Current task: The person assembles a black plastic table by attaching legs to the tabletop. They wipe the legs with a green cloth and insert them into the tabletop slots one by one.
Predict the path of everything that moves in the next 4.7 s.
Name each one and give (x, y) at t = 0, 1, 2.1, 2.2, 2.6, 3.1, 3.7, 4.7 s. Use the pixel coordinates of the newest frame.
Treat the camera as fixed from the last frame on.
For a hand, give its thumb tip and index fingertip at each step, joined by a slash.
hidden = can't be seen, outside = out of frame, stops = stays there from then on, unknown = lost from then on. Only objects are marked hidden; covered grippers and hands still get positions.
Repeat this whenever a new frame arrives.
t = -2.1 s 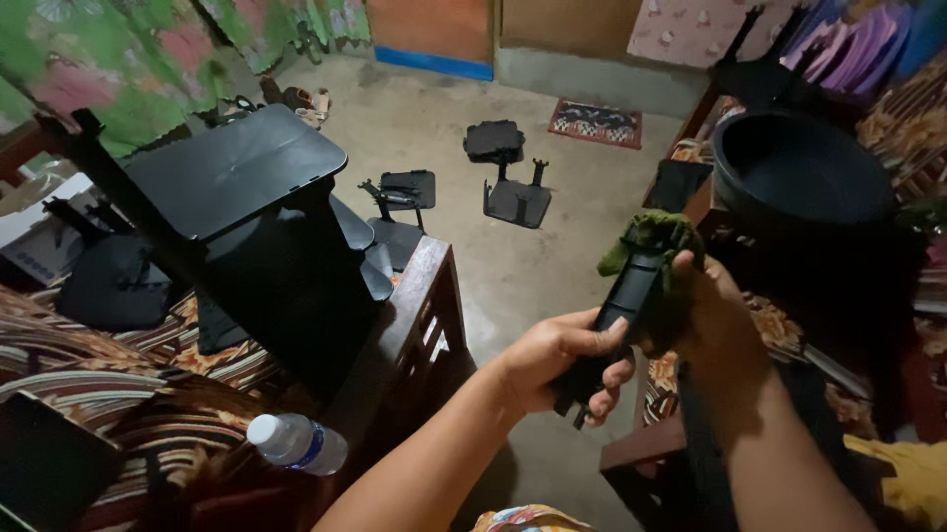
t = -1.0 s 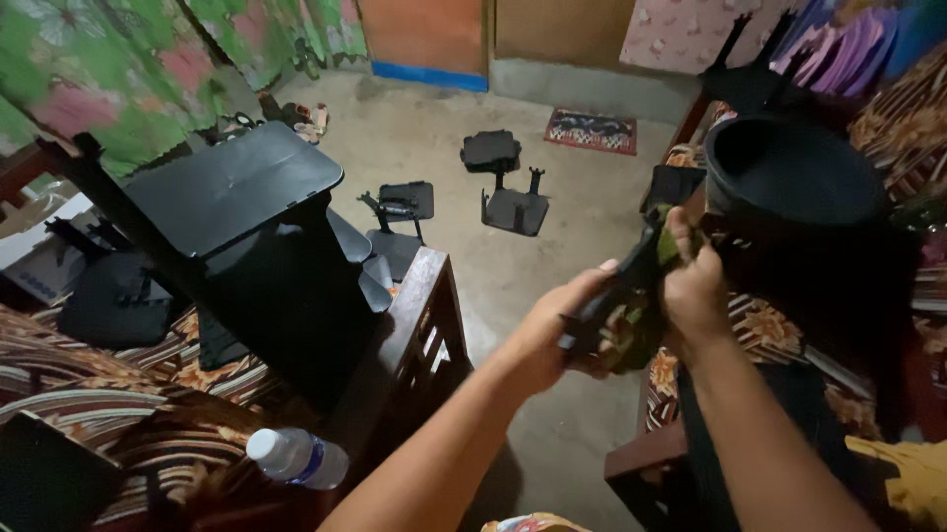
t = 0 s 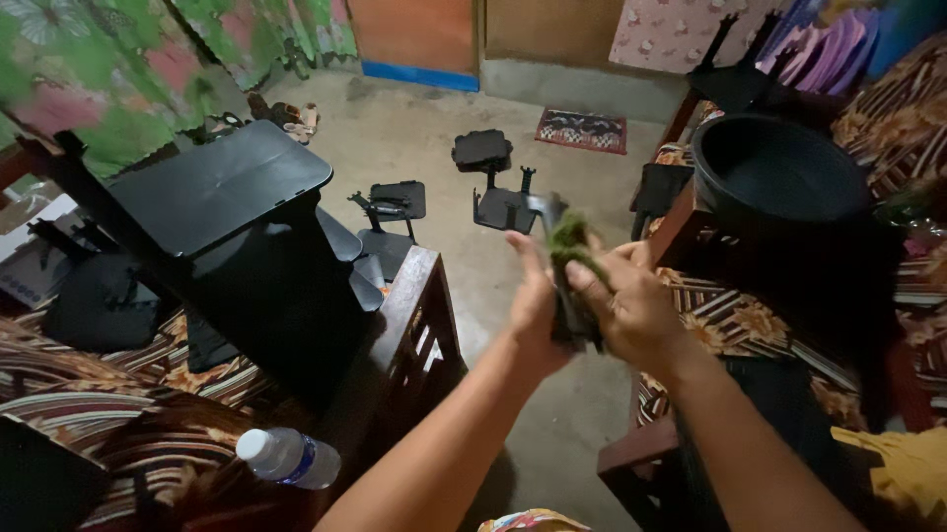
green cloth: (574, 259) (629, 327) (622, 326) (641, 313) (613, 215) (605, 283) (609, 327) (600, 284)
black plastic table leg: (559, 281) (536, 269) (565, 263) (574, 255) (605, 287) (588, 276) (589, 279) (568, 297)
left hand: (513, 241)/(614, 249) (497, 246)/(540, 255) (535, 215)/(593, 224) (558, 219)/(607, 235) (610, 260)/(610, 257) (584, 260)/(579, 247) (575, 248)/(596, 268) (542, 260)/(580, 295)
right hand: (572, 277)/(573, 257) (671, 271)/(641, 279) (656, 293)/(636, 274) (659, 280)/(645, 260) (622, 224)/(604, 213) (591, 233)/(585, 232) (636, 264)/(612, 227) (617, 289)/(590, 255)

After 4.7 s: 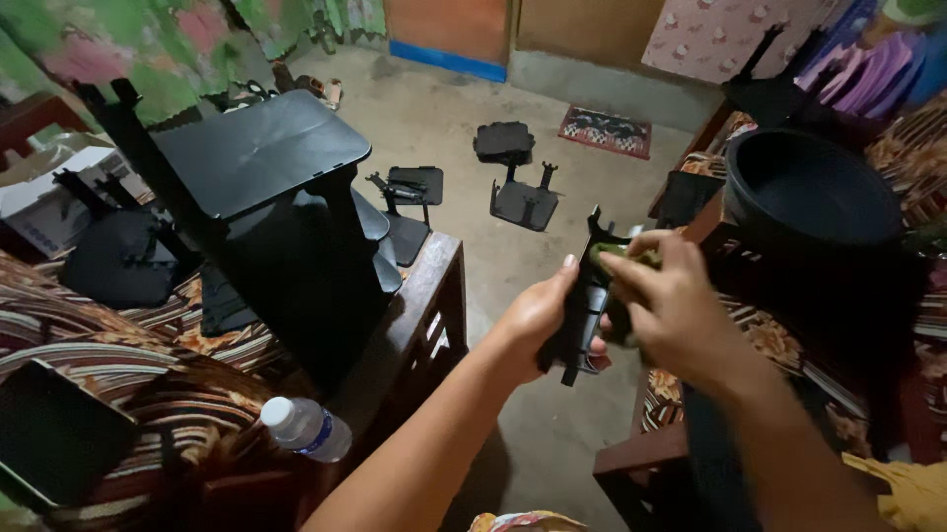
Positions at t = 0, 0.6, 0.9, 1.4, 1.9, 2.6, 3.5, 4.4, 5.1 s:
green cloth: (620, 288) (609, 283) (595, 315) (613, 309) (588, 355) (581, 349) (574, 334) (527, 311) (409, 262)
black plastic table leg: (586, 299) (575, 295) (577, 287) (584, 298) (557, 259) (547, 245) (531, 237) (524, 276) (319, 161)
left hand: (563, 259)/(598, 298) (558, 248)/(585, 284) (551, 245)/(598, 281) (560, 254)/(601, 293) (523, 233)/(585, 248) (512, 221)/(565, 240) (497, 212)/(551, 229) (508, 255)/(506, 258) (298, 152)/(334, 146)
right hand: (637, 295)/(612, 258) (624, 303)/(601, 260) (621, 309)/(581, 277) (622, 311)/(592, 287) (612, 340)/(556, 306) (598, 321)/(560, 297) (609, 287)/(577, 265) (538, 234)/(516, 228) (382, 202)/(382, 211)

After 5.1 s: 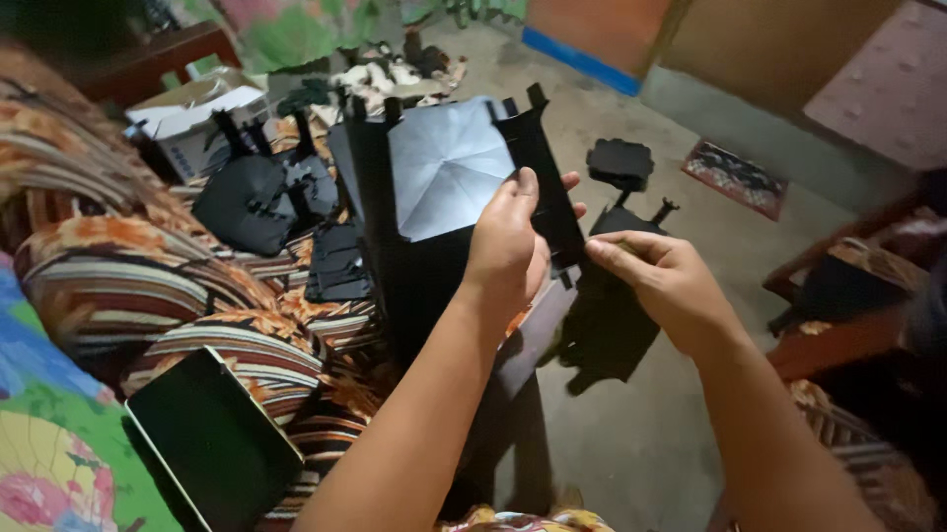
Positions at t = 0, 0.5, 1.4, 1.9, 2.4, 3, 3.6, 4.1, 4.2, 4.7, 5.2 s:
green cloth: (607, 318) (628, 204) (469, 54) (433, 92) (425, 92) (395, 106) (396, 129) (410, 157) (402, 158) (523, 117) (486, 196)
black plastic table leg: (542, 185) (496, 96) outside (324, 30) (319, 32) (304, 59) (302, 49) (311, 70) (312, 71) (328, 66) (339, 71)
left hand: (526, 171)/(559, 171) (488, 111)/(509, 103) (345, 32)/(348, 1) (240, 20)/(256, 1) (317, 121)/(300, 97) (316, 135)/(311, 128) (315, 131)/(310, 134) (321, 140)/(311, 144) (323, 144)/(310, 145) (334, 142)/(323, 141) (341, 146)/(326, 144)
right hand: (598, 246)/(586, 250) (604, 137)/(594, 152) outside (345, 22)/(347, 29) (342, 27)/(345, 33) (310, 51)/(338, 55) (334, 90)/(333, 77) (368, 196)/(344, 163) (378, 180)/(351, 153) (508, 88)/(516, 85) (500, 208)/(486, 179)

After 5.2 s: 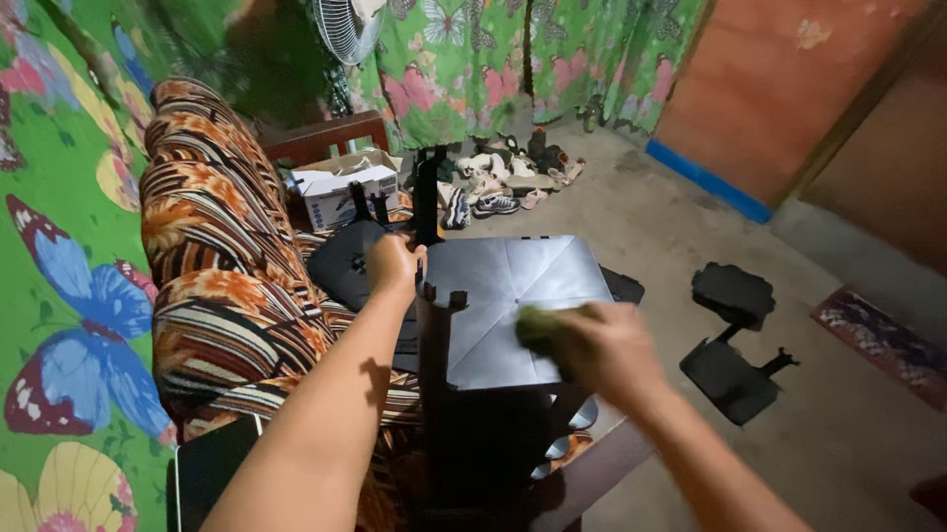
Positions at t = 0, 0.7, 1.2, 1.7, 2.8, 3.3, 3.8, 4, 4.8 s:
green cloth: (547, 334) (490, 338) (695, 372) (878, 517) outside outside outside outside (900, 378)
black plastic table leg: (428, 197) (433, 197) (450, 185) stops
black plastic table leg: hidden hidden hidden hidden outside outside outside outside (833, 447)
left hand: (424, 247)/(411, 243) (431, 251)/(425, 241) (383, 234)/(389, 231) (517, 283)/(496, 254) outside outside outside outside (881, 487)/(894, 502)
right hand: (560, 350)/(551, 316) (500, 377)/(474, 348) (701, 354)/(708, 339) outside/(930, 485) outside outside outside outside (883, 373)/(891, 344)

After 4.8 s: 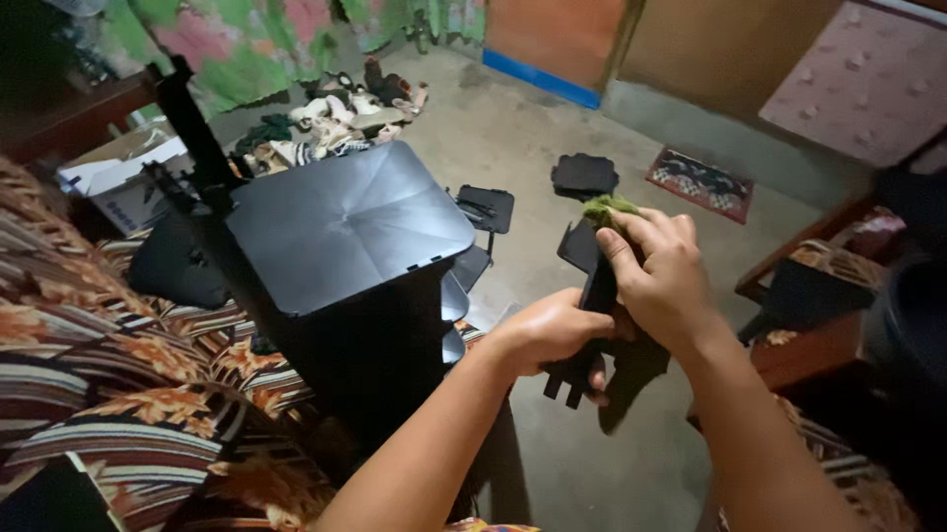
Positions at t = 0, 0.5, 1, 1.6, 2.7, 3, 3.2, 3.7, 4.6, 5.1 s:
green cloth: (616, 236) (624, 266) (593, 252) (587, 238) (559, 221) (587, 211) (593, 209) (600, 212) (633, 261) (634, 236)
black plastic table leg: (587, 307) (577, 288) (554, 267) (540, 258) (540, 208) (539, 209) (541, 213) (548, 218) (608, 246) (595, 235)
left hand: (617, 328)/(629, 337) (607, 301)/(623, 318) (574, 289)/(594, 297) (544, 220)/(588, 277) (514, 175)/(571, 204) (508, 183)/(564, 203) (513, 180)/(570, 200) (517, 179)/(576, 202) (625, 230)/(619, 263) (594, 194)/(616, 229)
right hand: (602, 234)/(610, 211) (639, 183)/(623, 184) (595, 190)/(583, 168) (586, 201)/(583, 183) (547, 259)/(539, 243) (588, 257)/(578, 241) (590, 253)/(583, 237) (627, 261)/(612, 241) (645, 206)/(633, 207) (668, 175)/(655, 167)

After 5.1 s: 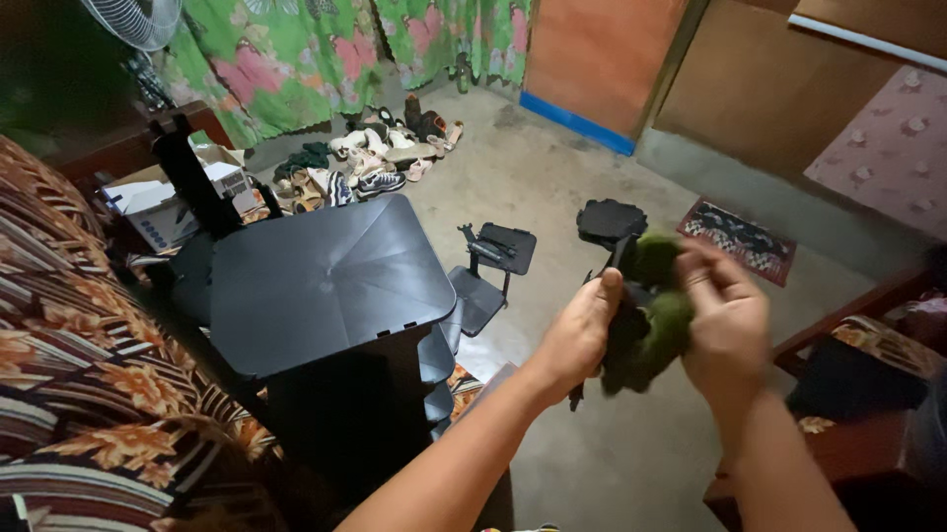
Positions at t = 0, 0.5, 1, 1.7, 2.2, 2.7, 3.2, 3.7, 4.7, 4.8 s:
green cloth: (654, 318) (643, 308) (646, 321) (647, 328) (633, 312) (644, 317) (644, 322) (630, 292) (611, 297) (605, 305)
black plastic table leg: (610, 313) (598, 322) (602, 329) (604, 325) (599, 327) (600, 325) (601, 334) (604, 330) (586, 313) (590, 312)
left hand: (608, 272)/(634, 305) (611, 281)/(624, 336) (605, 275)/(627, 346) (589, 266)/(635, 315) (577, 259)/(630, 300) (571, 251)/(629, 306) (582, 257)/(633, 305) (574, 244)/(639, 297) (545, 248)/(619, 282) (546, 243)/(623, 291)
right hand: (693, 255)/(678, 242) (649, 272)/(645, 234) (656, 273)/(657, 241) (662, 297)/(638, 265) (628, 304)/(609, 280) (659, 305)/(626, 270) (656, 303)/(634, 281) (653, 299)/(631, 281) (626, 348)/(611, 315) (631, 350)/(600, 320)

